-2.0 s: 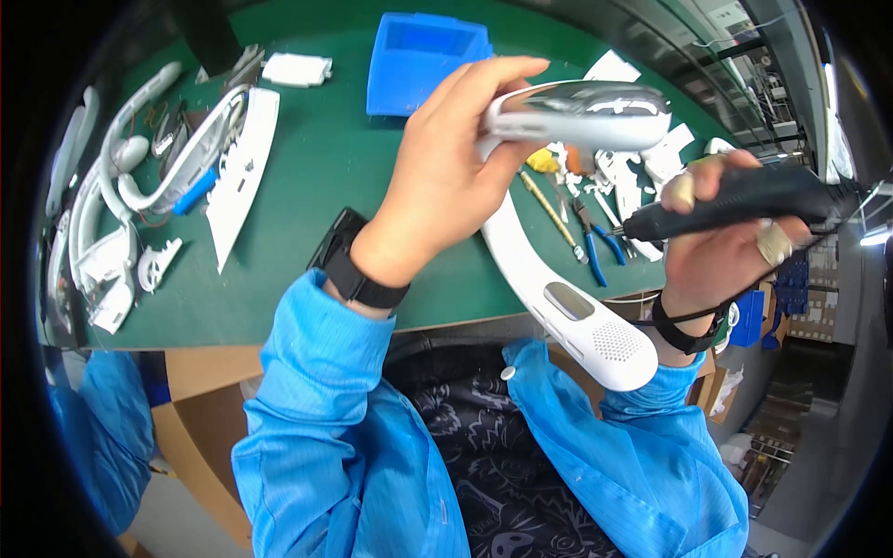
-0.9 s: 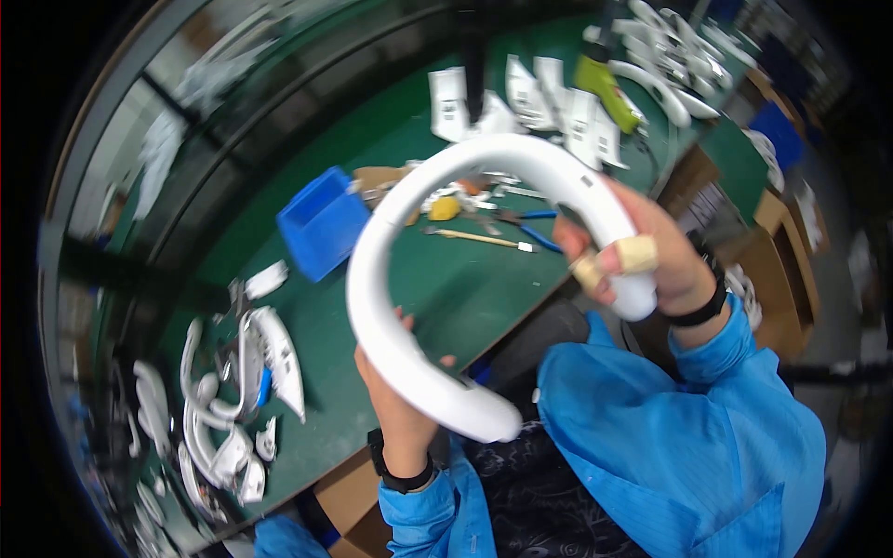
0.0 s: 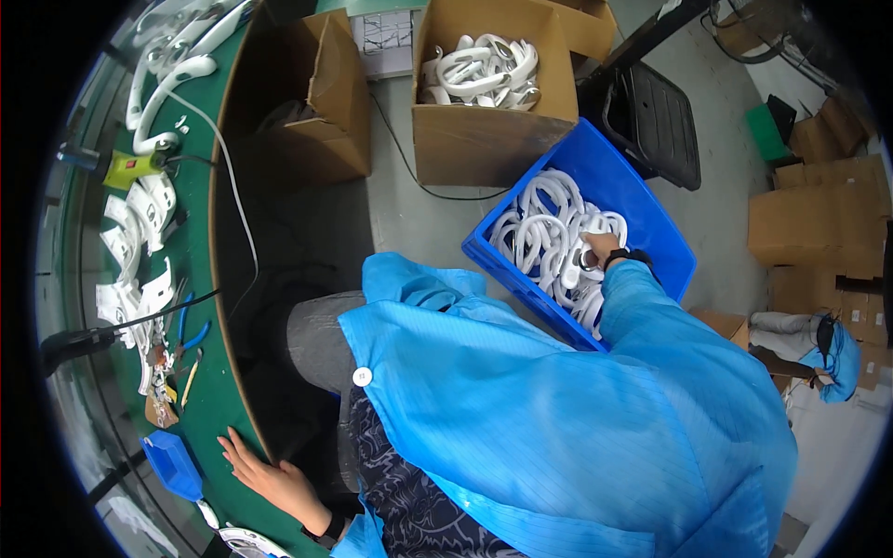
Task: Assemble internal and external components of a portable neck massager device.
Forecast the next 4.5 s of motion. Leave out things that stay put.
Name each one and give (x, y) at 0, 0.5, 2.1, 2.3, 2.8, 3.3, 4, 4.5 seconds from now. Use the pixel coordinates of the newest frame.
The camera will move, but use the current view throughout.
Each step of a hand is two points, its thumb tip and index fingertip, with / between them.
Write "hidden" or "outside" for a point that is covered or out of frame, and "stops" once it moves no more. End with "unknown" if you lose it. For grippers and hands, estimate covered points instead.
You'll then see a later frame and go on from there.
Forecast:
white U-shaped neck massager: hidden hidden hidden hidden hidden (506, 441) (509, 463) (474, 557)
left hand: (276, 467)/(230, 429) (265, 476)/(227, 443) (521, 428)/(522, 427) (517, 422)/(518, 421) (515, 410)/(523, 410) (525, 420)/(531, 421) (510, 435)/(512, 439) outside/(512, 557)
right hand: (583, 233)/(587, 242) (577, 268)/(594, 263) outside outside outside outside/(310, 555) outside/(310, 555) outside

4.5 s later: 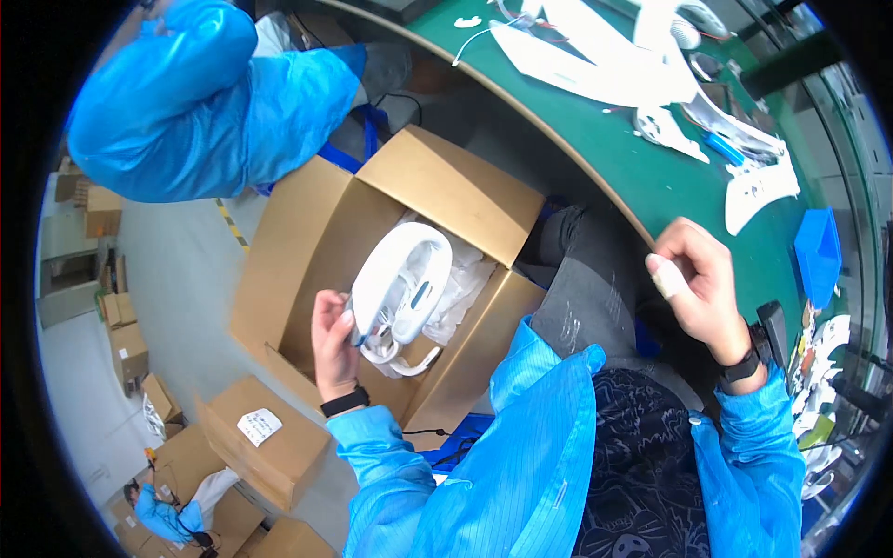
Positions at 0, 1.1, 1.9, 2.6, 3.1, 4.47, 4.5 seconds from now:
white U-shaped neck massager: (389, 257) (824, 299) (797, 277) (819, 287) (813, 292) (833, 280) (831, 279)
left hand: (351, 313)/(343, 300) (809, 273)/(788, 237) (758, 233)/(738, 196) (777, 288)/(778, 274) (764, 273)/(757, 227) (788, 303)/(779, 246) (788, 302)/(779, 244)
right hand: (654, 262)/(667, 265) (808, 401)/(819, 358) (789, 441)/(833, 340) (843, 404)/(815, 366) (833, 409)/(836, 370) (841, 386)/(820, 356) (842, 385)/(818, 351)

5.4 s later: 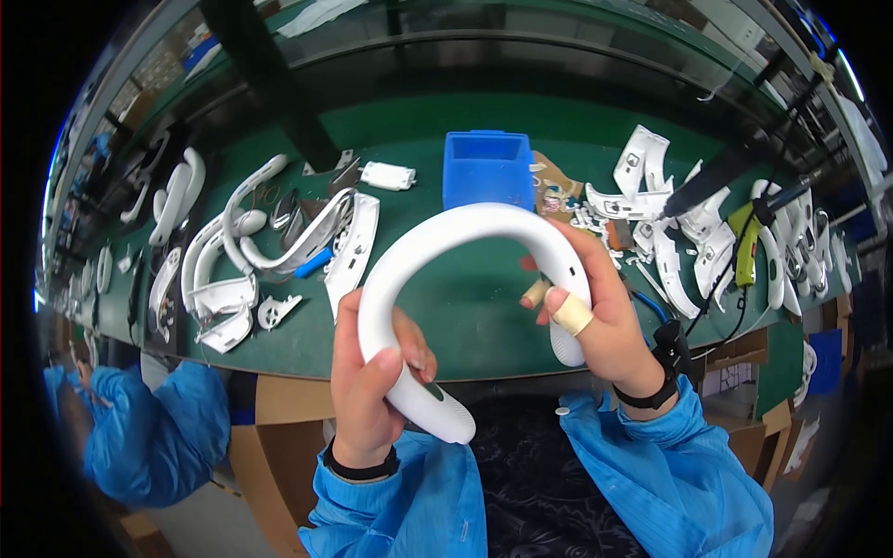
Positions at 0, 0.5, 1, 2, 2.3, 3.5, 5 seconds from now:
white U-shaped neck massager: (453, 227) (414, 292) (420, 301) (449, 276) (429, 191) (461, 284) (508, 299)
black electric screwdriver: (709, 181) (709, 181) (709, 181) (709, 181) (709, 181) (709, 181) (683, 198)
left hand: (391, 346)/(391, 287) (354, 385)/(368, 324) (354, 400)/(373, 334) (368, 393)/(373, 318) (325, 458)/(329, 278) (455, 255)/(437, 224) (484, 219)/(476, 218)
right hand: (546, 299)/(548, 230) (537, 377)/(556, 254) (546, 388)/(545, 300) (563, 377)/(574, 285) (582, 271)/(552, 222) (531, 374)/(512, 378) (791, 198)/(672, 114)

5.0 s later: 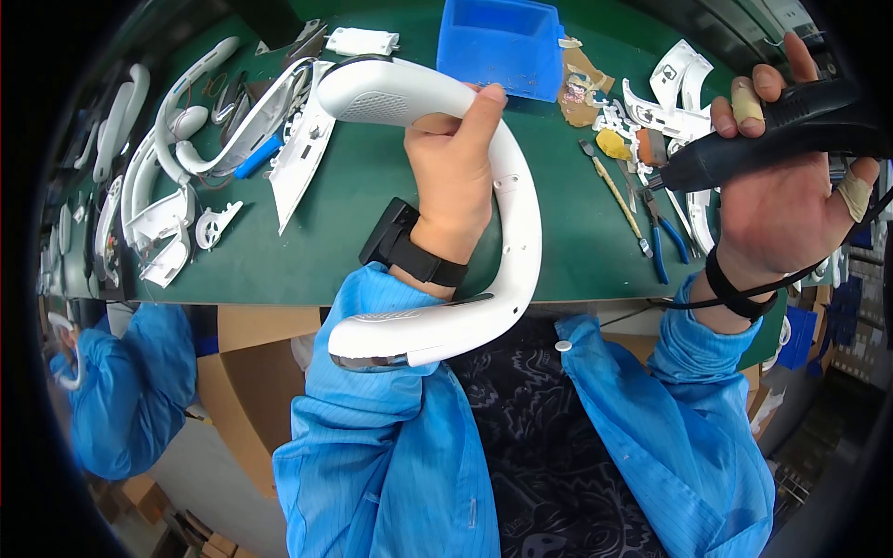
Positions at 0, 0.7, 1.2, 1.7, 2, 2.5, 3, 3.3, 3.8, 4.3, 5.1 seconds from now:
white U-shaped neck massager: (516, 202) (505, 202) (504, 217) (502, 218) (501, 217) (506, 211) (501, 197) (479, 138) (516, 213) (513, 229) (512, 230)
black electric screwdriver: (774, 137) (727, 163) (656, 204) (630, 219) (636, 220) (768, 136) (840, 158) (834, 176) (752, 202) (647, 214) (630, 239)
left hand: (496, 93)/(483, 92) (547, 85)/(518, 74) (548, 133)/(535, 90) (551, 109)/(530, 58) (557, 108)/(544, 68) (553, 123)/(535, 88) (557, 117)/(535, 95) (507, 37)/(485, 18) (567, 113)/(548, 90) (576, 120)/(557, 76) (567, 117)/(555, 81)
right hand: (882, 204)/(775, 42) (836, 312)/(719, 70) (760, 344)/(628, 145) (728, 345)/(599, 164) (739, 349)/(609, 181) (865, 251)/(791, 79) (885, 272)/(840, 96) (876, 263)/(797, 111) (820, 311)/(709, 138) (756, 335)/(592, 191) (720, 366)/(589, 221)

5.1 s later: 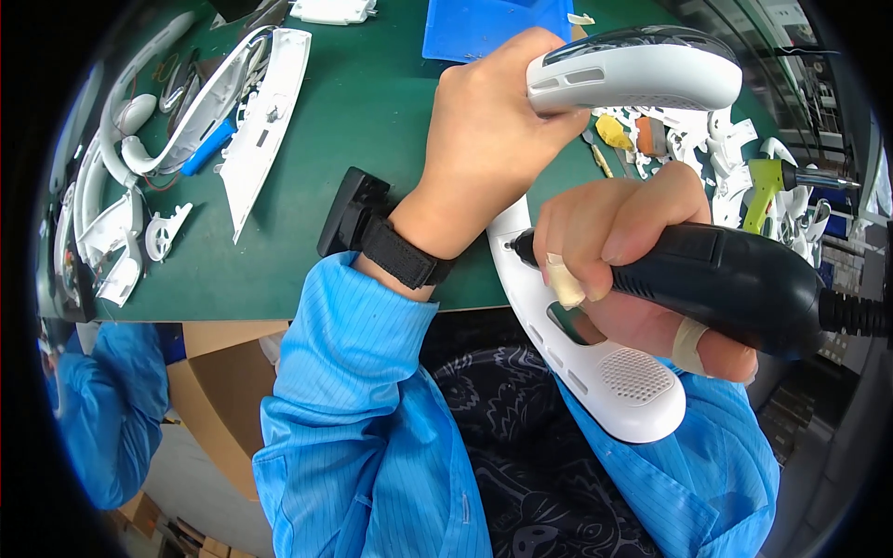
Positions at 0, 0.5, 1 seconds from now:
black electric screwdriver: (684, 275) (712, 268) (832, 169)
left hand: (579, 101)/(569, 59) (582, 99)/(566, 66) (577, 136)/(591, 89)
right hand: (751, 406)/(633, 245) (798, 387)/(699, 228) unknown

